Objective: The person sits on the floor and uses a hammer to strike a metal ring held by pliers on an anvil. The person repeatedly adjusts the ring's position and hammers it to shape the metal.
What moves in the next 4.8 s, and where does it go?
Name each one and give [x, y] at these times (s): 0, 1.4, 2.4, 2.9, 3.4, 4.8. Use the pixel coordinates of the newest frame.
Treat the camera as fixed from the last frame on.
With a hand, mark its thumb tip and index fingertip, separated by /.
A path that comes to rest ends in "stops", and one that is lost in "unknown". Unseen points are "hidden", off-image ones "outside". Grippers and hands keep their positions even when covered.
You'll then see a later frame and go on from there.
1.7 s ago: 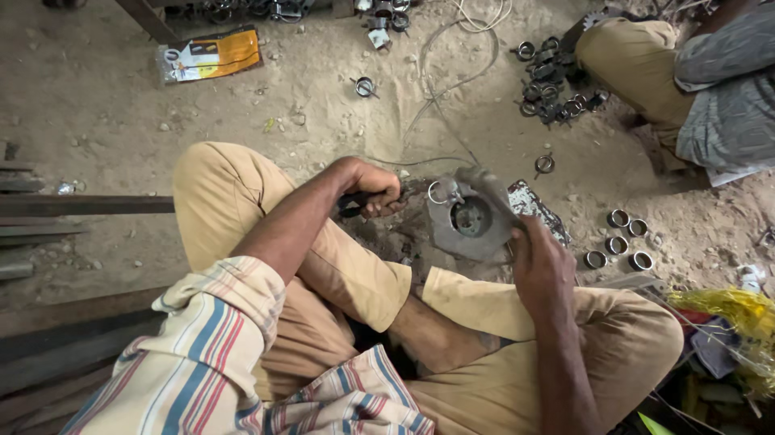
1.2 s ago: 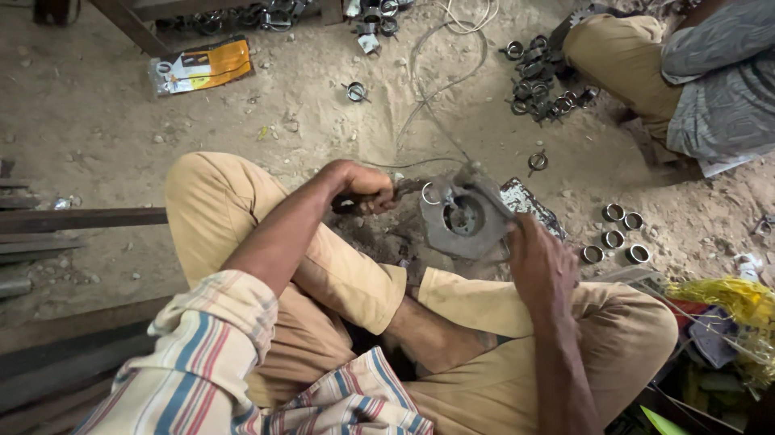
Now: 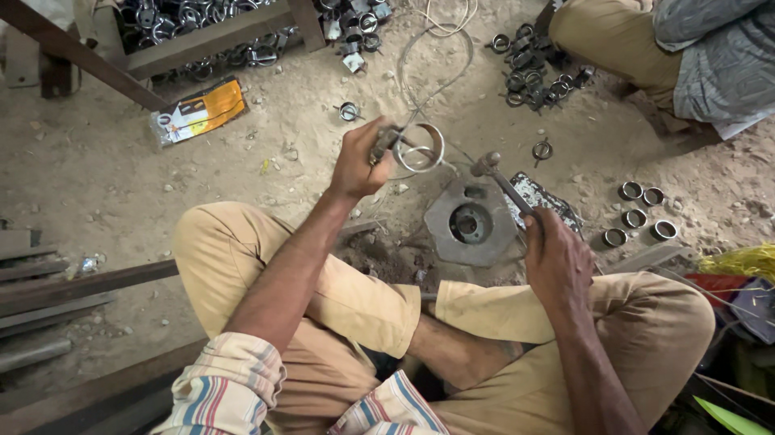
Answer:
small metal hammer: [510, 192] [485, 208] [501, 210] [503, 208] [511, 205] [483, 214]
dark-handled pliers: [385, 141] [411, 159] [414, 171] [415, 172] [411, 163] [401, 173]
steel ring with pin and tab: [419, 147] [453, 171] [467, 184] [467, 180] [448, 168] [444, 192]
left hand: [386, 153]/[392, 136] [403, 176]/[412, 143] [394, 185]/[407, 171] [404, 188]/[415, 159] [402, 182]/[404, 170] [388, 194]/[398, 167]
right hand: [531, 219]/[535, 214] [503, 230]/[507, 221] [518, 227]/[525, 221] [522, 227]/[528, 219] [532, 227]/[539, 218] [502, 232]/[508, 224]

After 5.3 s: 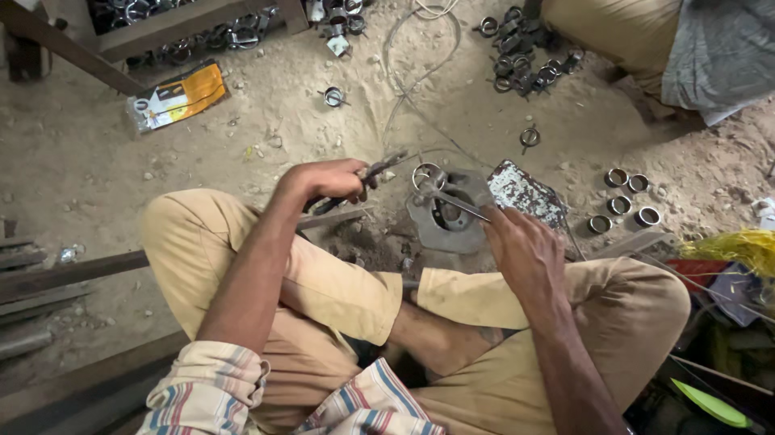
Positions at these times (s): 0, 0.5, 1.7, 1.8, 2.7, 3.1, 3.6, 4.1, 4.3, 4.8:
small metal hammer: [461, 205] [460, 206] [469, 210] [468, 211] [491, 187] [481, 196] [472, 201] [473, 200] [479, 195] [472, 198]
dark-handled pliers: [369, 173] [390, 171] [387, 193] [389, 193] [404, 182] [394, 179] [383, 185] [392, 189] [383, 184] [393, 181]
steel ring with pin and tab: [427, 179] [425, 175] [441, 189] [441, 189] [443, 195] [432, 193] [428, 188] [436, 191] [431, 187] [437, 183]
left hand: [361, 200]/[371, 192] [376, 186]/[387, 175] [372, 212]/[380, 203] [374, 211]/[389, 191] [382, 189]/[407, 165] [375, 191]/[394, 164] [365, 201]/[380, 189] [382, 200]/[385, 198] [372, 197]/[382, 191] [378, 193]/[387, 189]
right hand: [485, 226]/[485, 210] [482, 227]/[483, 209] [492, 230]/[494, 213] [493, 230]/[494, 213] [511, 214]/[514, 212] [504, 222]/[509, 209] [493, 230]/[499, 216] [495, 227]/[498, 215] [501, 221]/[506, 209] [493, 225]/[495, 213]

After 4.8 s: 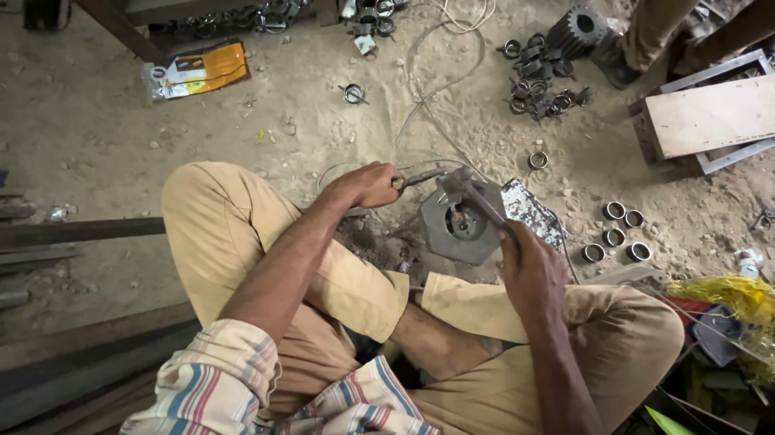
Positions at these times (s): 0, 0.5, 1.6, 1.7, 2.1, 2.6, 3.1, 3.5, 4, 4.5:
left hand: [389, 192]/[398, 190] [392, 198]/[390, 197] [386, 196]/[385, 188] [386, 197]/[386, 193] [391, 202]/[387, 198] [390, 200]/[393, 199] [387, 205]/[384, 202] [394, 197]/[391, 199] [392, 206]/[390, 210] [390, 204]/[391, 203]

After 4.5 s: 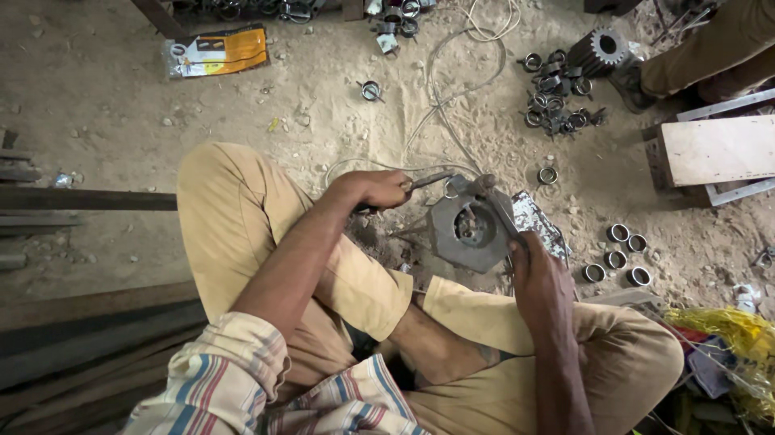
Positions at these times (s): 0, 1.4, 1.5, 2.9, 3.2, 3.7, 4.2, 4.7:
dark-handled pliers: [413, 184] [424, 181] [423, 182] [436, 174] [432, 175] [428, 175] [425, 178] [421, 179]
left hand: [402, 200]/[402, 200] [409, 196]/[410, 197] [406, 201]/[417, 195] [421, 185]/[431, 181] [414, 190]/[415, 193] [416, 189]/[412, 187] [413, 191]/[413, 190] [402, 191]/[399, 195]

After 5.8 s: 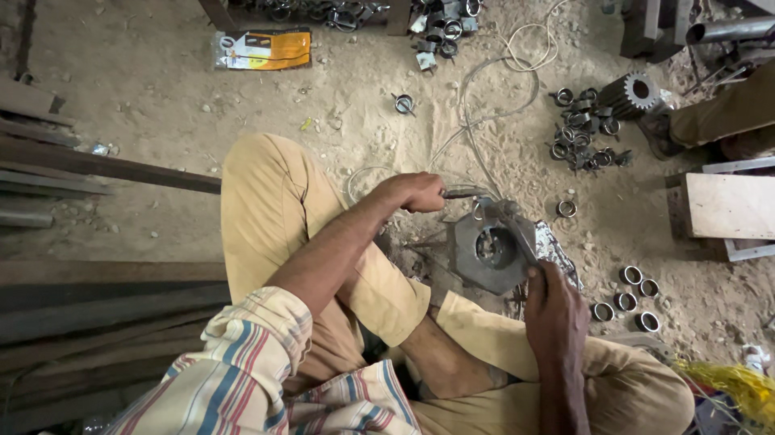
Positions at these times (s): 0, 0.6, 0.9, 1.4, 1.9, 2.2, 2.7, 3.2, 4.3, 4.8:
small metal hammer: [521, 239] [523, 237] [521, 238] [524, 233] [534, 247] [511, 235] [511, 235] [514, 232] [514, 227] [509, 225]
dark-handled pliers: [451, 193] [452, 193] [451, 192] [448, 189] [440, 189] [434, 187] [436, 192] [445, 194] [451, 198] [451, 199]
steel ring with pin and tab: [483, 209] [485, 208] [485, 206] [481, 203] [477, 207] [461, 198] [473, 204] [482, 205] [486, 214] [486, 215]
left hand: [431, 203]/[429, 203] [434, 202]/[431, 199] [434, 201]/[427, 205] [429, 196]/[421, 198] [418, 200]/[419, 196] [418, 195]/[415, 191] [418, 202]/[420, 198] [430, 203]/[426, 197] [431, 206]/[429, 205] [429, 209]/[429, 209]
right hand: [536, 270]/[532, 271] [535, 269]/[538, 263] [535, 269]/[538, 263] [539, 265]/[541, 259] [530, 273]/[538, 255] [520, 270]/[528, 264] [523, 266]/[528, 263] [528, 265]/[531, 259] [521, 260]/[524, 259] [522, 262]/[527, 241]

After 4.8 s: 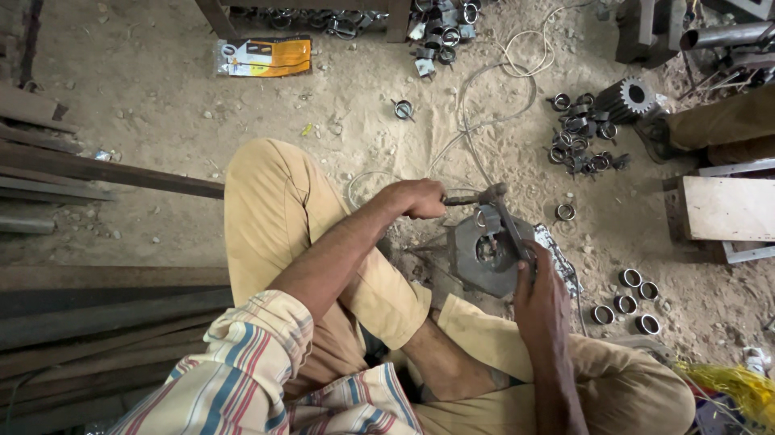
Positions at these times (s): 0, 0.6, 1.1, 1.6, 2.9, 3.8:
right hand: [523, 263]/[528, 241] [529, 269]/[527, 235] [539, 283]/[533, 243] [536, 281]/[530, 241] stops

